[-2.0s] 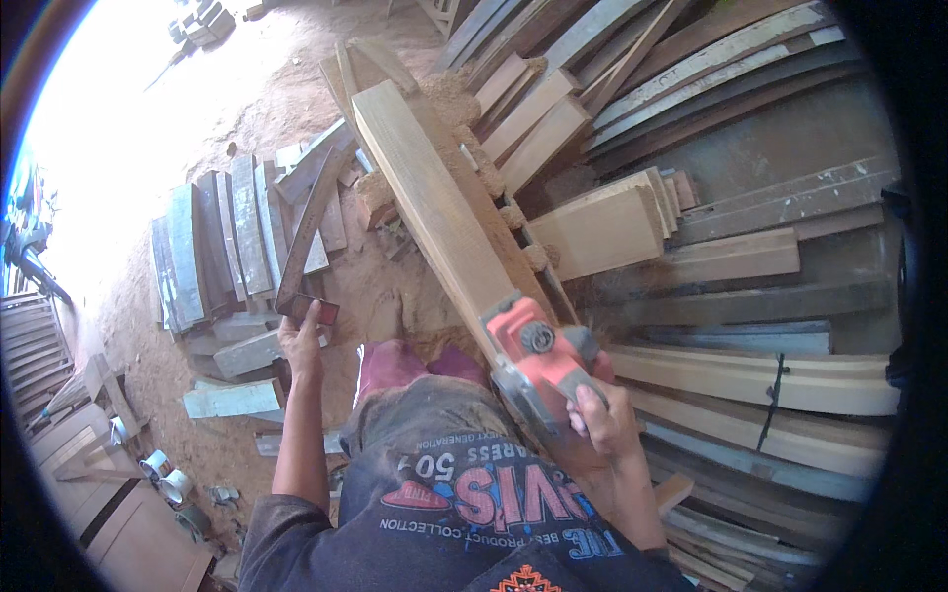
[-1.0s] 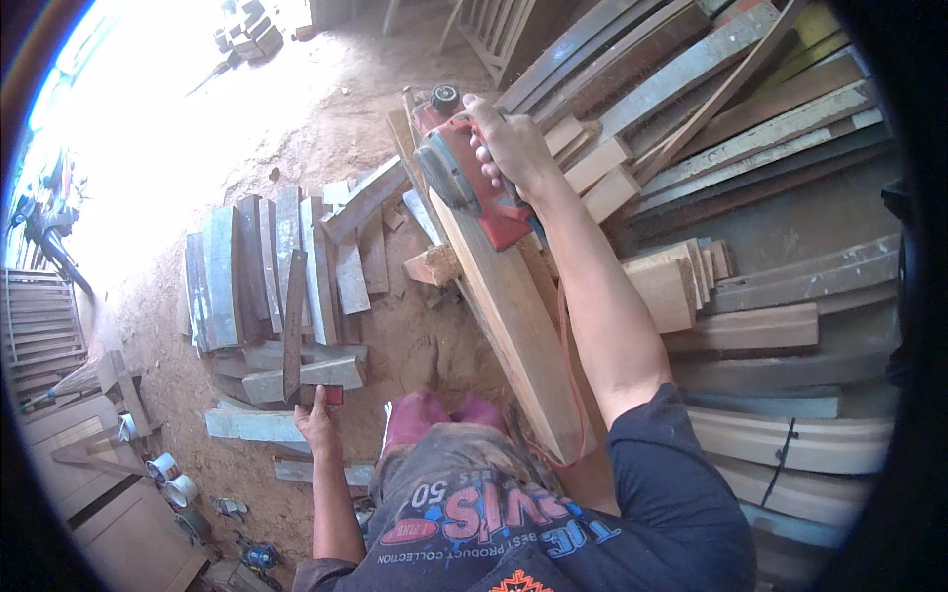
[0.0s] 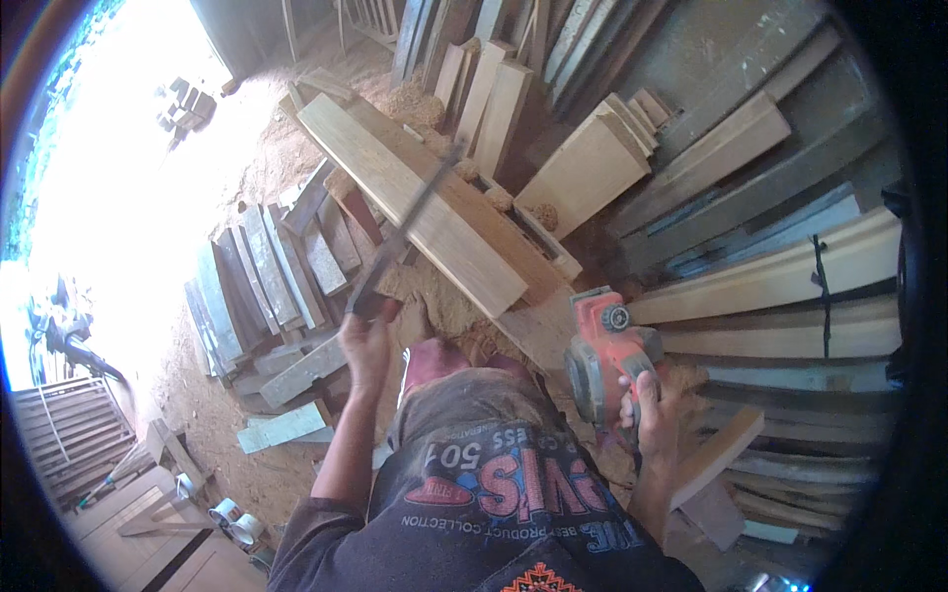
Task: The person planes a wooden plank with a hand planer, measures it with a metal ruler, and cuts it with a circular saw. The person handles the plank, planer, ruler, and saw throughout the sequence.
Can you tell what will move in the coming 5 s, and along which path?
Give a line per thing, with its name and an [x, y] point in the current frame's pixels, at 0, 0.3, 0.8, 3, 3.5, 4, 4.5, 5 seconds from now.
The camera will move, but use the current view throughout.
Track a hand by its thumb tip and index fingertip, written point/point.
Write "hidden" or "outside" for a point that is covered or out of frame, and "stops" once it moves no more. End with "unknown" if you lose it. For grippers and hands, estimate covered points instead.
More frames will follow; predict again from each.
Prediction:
red and grey electric hand planer: [610, 360] [620, 378] [617, 363] [495, 258] [404, 175] [331, 116] [349, 122] [523, 298]
metal try square ruler: [403, 229] [487, 239] [487, 240] [380, 122] [334, 132] [245, 235] [276, 195] [363, 106]
left hand: [386, 306]/[383, 299] [449, 297]/[444, 288] [452, 299]/[449, 290] [344, 181]/[343, 164] [322, 199]/[322, 195] [268, 288]/[266, 287] [283, 255]/[283, 252] [335, 159]/[333, 147]
right hand: [645, 370]/[623, 383] [645, 383]/[627, 392] [634, 372]/[620, 379] [530, 261]/[538, 293] [422, 155]/[436, 188] [326, 79]/[334, 109] [371, 85]/[374, 125] [564, 308]/[568, 338]

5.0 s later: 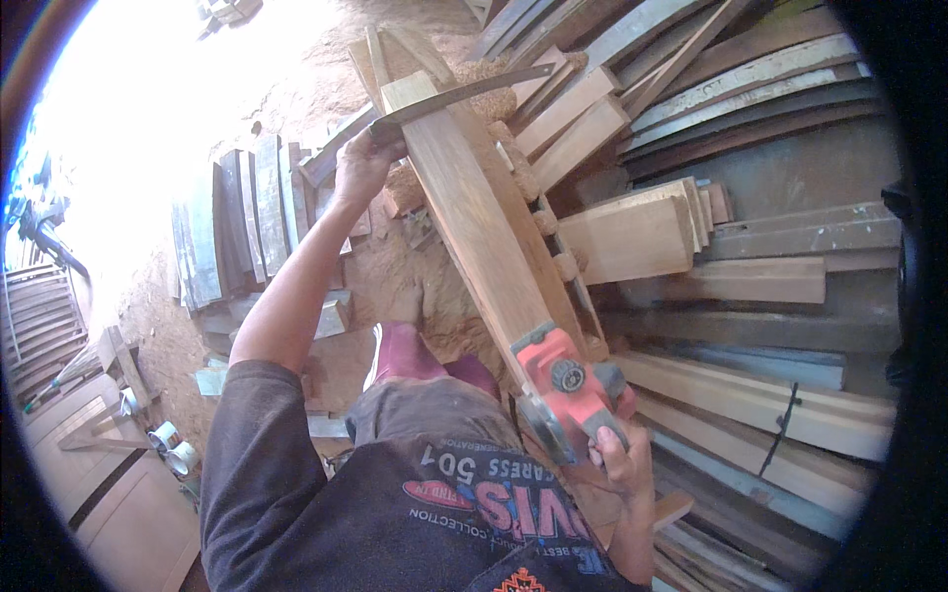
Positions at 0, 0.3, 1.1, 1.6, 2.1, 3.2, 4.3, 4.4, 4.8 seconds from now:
red and grey electric hand planer: [567, 397] [552, 357] [464, 174] [416, 68] [563, 280] [613, 434] [606, 462] stops
metal try square ruler: [456, 95] [458, 95] [284, 170] [283, 152] [444, 78] [288, 233] [288, 251] [290, 245] [511, 261]
thick pale wooden plank: [474, 222] [474, 222] [474, 222] [474, 222] [474, 222] [474, 222] [474, 222] [477, 233] [486, 241]
left hand: [401, 146]/[402, 129] [398, 147]/[399, 129] [288, 247]/[282, 241] [284, 233]/[280, 226] [385, 126]/[385, 116] [312, 296]/[304, 291] [298, 311]/[292, 295] [306, 324]/[300, 305] [441, 335]/[436, 309]
right hand: [604, 427]/[592, 443] [588, 381]/[578, 404] [491, 136]/[491, 183] [431, 4]/[425, 51] [615, 307]/[580, 311] [632, 460]/[613, 459] [533, 388]/[575, 352] [508, 375]/[548, 337] [507, 373]/[557, 343]

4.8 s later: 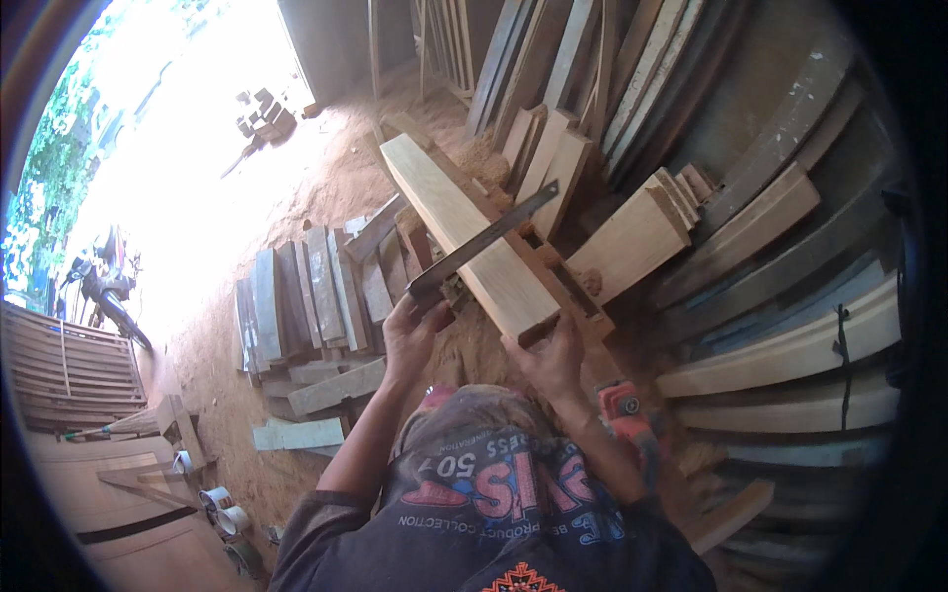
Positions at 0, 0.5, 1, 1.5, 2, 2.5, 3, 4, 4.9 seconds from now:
red and grey electric hand planer: [630, 429] [630, 429] [630, 429] [630, 429] [630, 429] [628, 429] [618, 415] [505, 307] [553, 354]
metal try square ruler: [483, 240] [496, 200] [514, 215] [497, 256] [511, 259] [520, 272] [519, 289] [372, 305] [359, 308]
thick pale wooden plank: [468, 237] [459, 223] [461, 219] [467, 246] stops
left hand: [440, 306]/[435, 288] [444, 262]/[443, 243] [459, 284]/[453, 260] [461, 322]/[457, 304] [462, 315]/[463, 304] [467, 331]/[470, 324] [479, 330]/[482, 321] [386, 367]/[380, 361] [376, 371]/[369, 366]
right hand: [506, 341]/[546, 309] [482, 326]/[537, 280] [473, 323]/[531, 287] [512, 357]/[554, 322] [564, 382]/[600, 352] [625, 441]/[631, 437] [626, 435]/[615, 442] [536, 295]/[545, 328] [592, 357]/[591, 383]

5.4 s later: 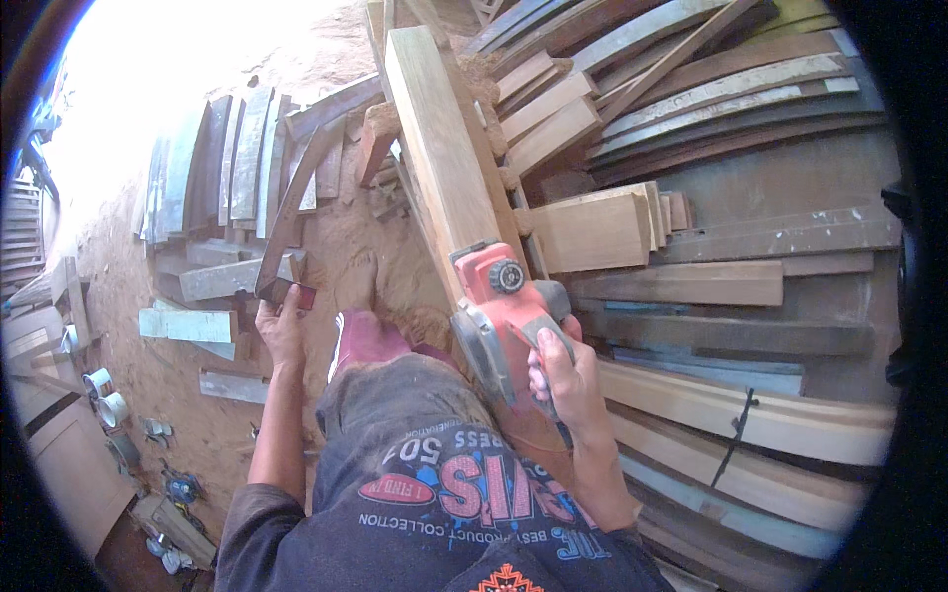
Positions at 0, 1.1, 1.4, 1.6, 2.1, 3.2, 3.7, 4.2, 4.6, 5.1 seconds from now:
red and grey electric hand planer: [508, 324] [445, 121] [509, 266] [520, 313] [514, 315] [441, 97] [433, 30] [572, 325] [574, 425] [557, 423]
metal try square ruler: [293, 204] [255, 142] [422, 44] [440, 46] [444, 50] [284, 89] [244, 149] [409, 208] [483, 245] [488, 236]
left hand: [295, 288]/[286, 279] [259, 219]/[255, 214] [360, 91]/[358, 83] [381, 77]/[383, 70] [384, 78]/[384, 68] [269, 152]/[265, 150] [239, 225]/[237, 221] [347, 277]/[348, 265] [429, 282]/[427, 271] [421, 268]/[423, 253]
right hand: [544, 332]/[533, 363] [481, 69]/[457, 109] [551, 275]/[524, 303] [554, 338]/[533, 357] [547, 345]/[529, 366] [468, 54]/[452, 92] outside/[442, 10] [630, 339]/[591, 339] [602, 444]/[578, 440] [564, 451]/[550, 441]

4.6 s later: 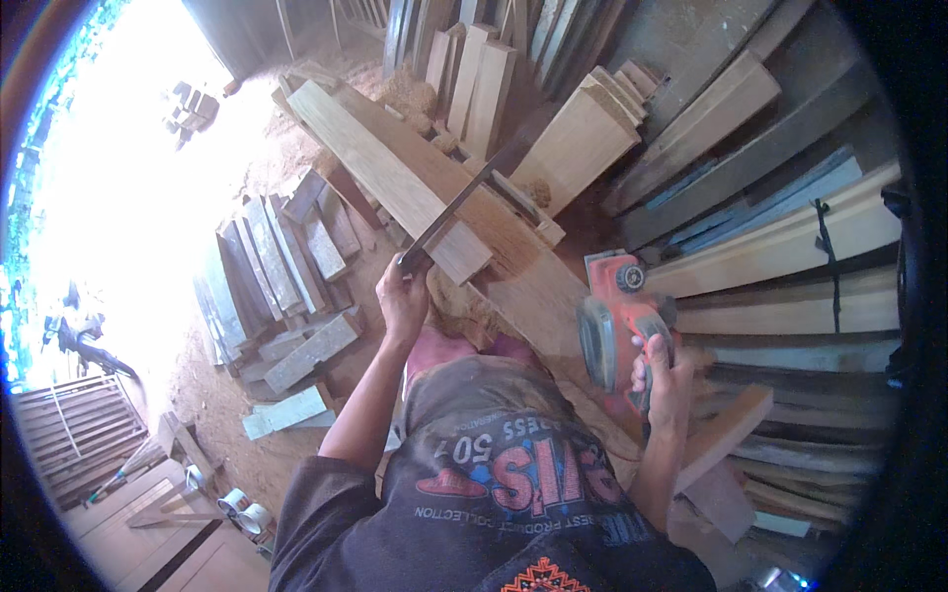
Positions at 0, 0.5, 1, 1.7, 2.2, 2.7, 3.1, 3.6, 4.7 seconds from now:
red and grey electric hand planer: [624, 326] [601, 332] [511, 311] [424, 236] [358, 171] [303, 117] [288, 86] [547, 240] [619, 371]
metal try square ruler: [452, 207] [456, 198] [409, 198] [293, 260] [384, 243] [397, 212] [396, 204] [382, 209] [315, 135]
left hand: [424, 262]/[419, 254] [416, 256]/[411, 243] [397, 274]/[392, 262] [328, 304]/[320, 299] [401, 241]/[395, 250] [435, 217]/[417, 226] [437, 219]/[414, 224] [411, 215]/[397, 220] [266, 214]/[286, 195]
right hand: [657, 329]/[638, 340] [613, 355]/[605, 353] [531, 315]/[544, 333] [439, 204]/[457, 240] [357, 131]/[384, 163] [293, 75]/[317, 96] [281, 44]/[299, 69] [582, 243]/[579, 273] [621, 383]/[621, 375]

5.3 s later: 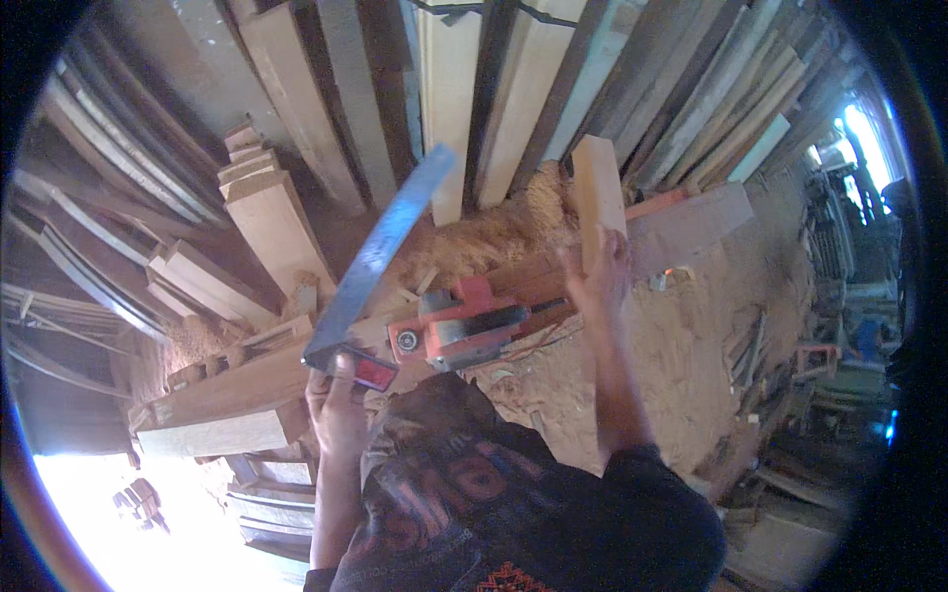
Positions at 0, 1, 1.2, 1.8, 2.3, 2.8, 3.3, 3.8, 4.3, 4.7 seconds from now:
metal try square ruler: [373, 259] [440, 255] [494, 252] hidden hidden hidden hidden hidden [589, 117] [201, 366]
thick pale wooden plank: [219, 434] [219, 434] [219, 434] [219, 429] [230, 408] [213, 404] [219, 424] [242, 420] stops
left hand: [339, 357]/[346, 338] [407, 341]/[409, 334] [457, 320]/[451, 301] [260, 438]/[217, 419] [240, 432]/[204, 394] [216, 431]/[203, 445] [243, 443]/[263, 443] [273, 415]/[291, 418] [265, 463]/[267, 465] [226, 421]/[216, 405]
right hand: [562, 253]/[598, 224] [488, 316]/[486, 275] [439, 333]/[432, 291] [595, 277]/[600, 253] [619, 272]/[629, 255] [589, 257]/[598, 244] [531, 249]/[538, 241] [584, 247]/[589, 245] [578, 166]/[578, 153] [272, 429]/[273, 423]

